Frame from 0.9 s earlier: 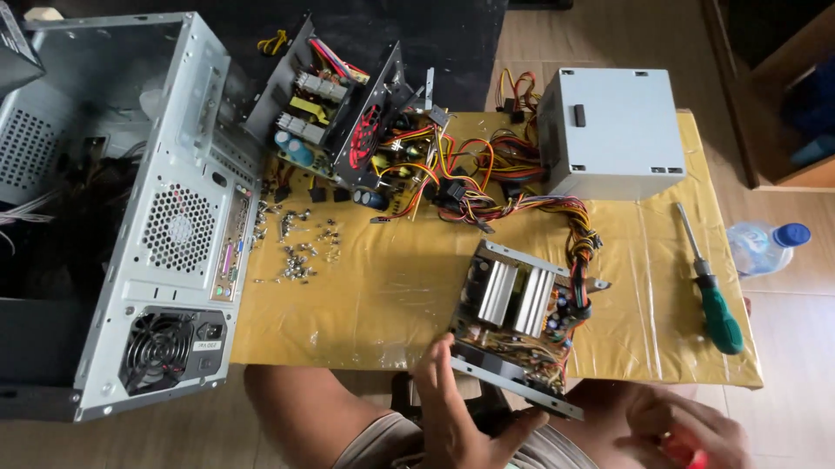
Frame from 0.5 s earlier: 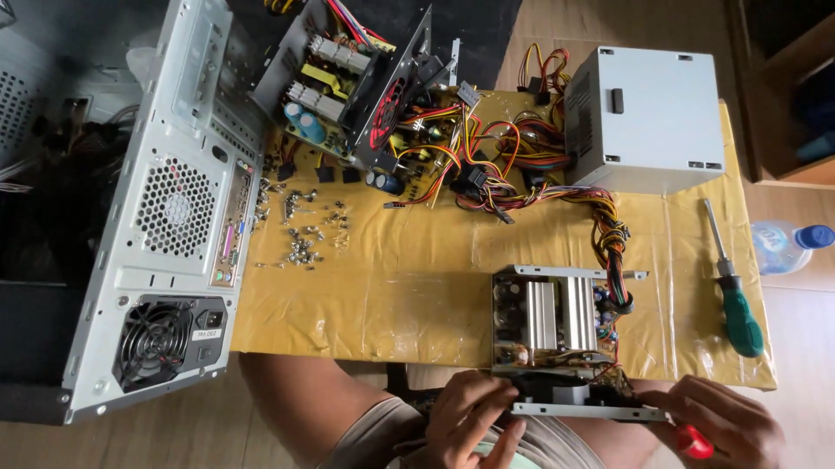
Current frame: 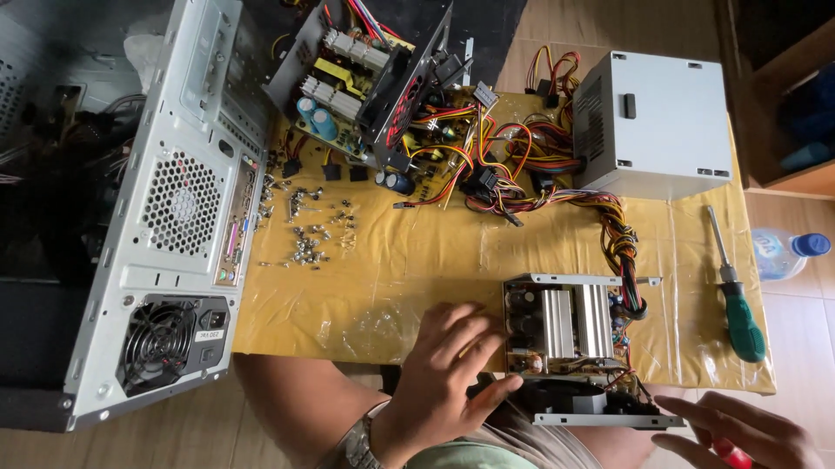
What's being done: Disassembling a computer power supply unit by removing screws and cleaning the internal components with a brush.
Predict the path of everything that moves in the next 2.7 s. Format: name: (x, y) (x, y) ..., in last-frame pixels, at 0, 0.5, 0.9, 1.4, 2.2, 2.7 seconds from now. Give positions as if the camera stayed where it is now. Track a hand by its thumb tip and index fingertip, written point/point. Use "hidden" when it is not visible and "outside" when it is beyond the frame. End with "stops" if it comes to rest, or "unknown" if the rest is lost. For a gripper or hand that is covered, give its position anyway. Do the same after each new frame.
open power supply unit with silver heatsinks and black fan: (574, 347) (577, 350) (580, 341) (600, 330) (561, 336) (535, 329)
wooden paintbrush with red handle tip: (725, 452) (716, 453) (691, 449) (801, 451) (701, 325) (681, 322)
left hand: (520, 373)/(504, 337) (550, 447)/(528, 306) (553, 377)/(534, 285) (562, 381)/(552, 329) (531, 378)/(519, 344) (519, 393)/(501, 371)
right hand: (670, 442)/(666, 402) (655, 452)/(652, 414) (643, 438)/(646, 409) outside/(774, 398) (686, 361)/(677, 320) (651, 393)/(654, 370)

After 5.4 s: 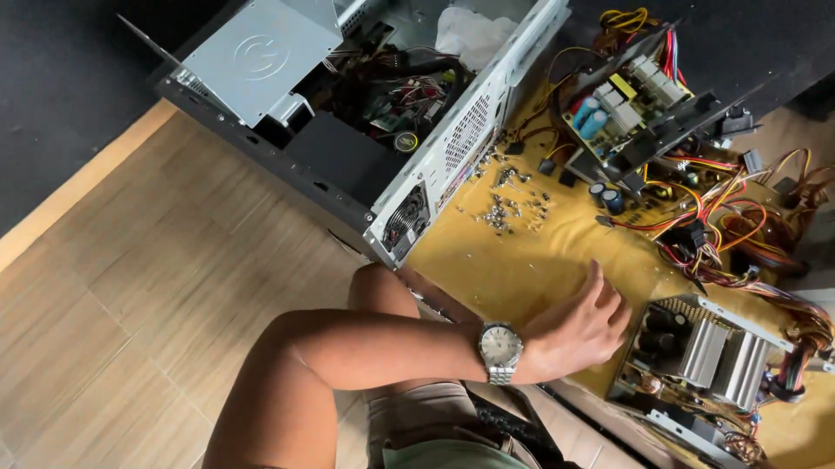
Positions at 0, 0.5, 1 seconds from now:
left hand: (587, 323)/(597, 314) (577, 349)/(591, 328) (437, 141)/(429, 85)

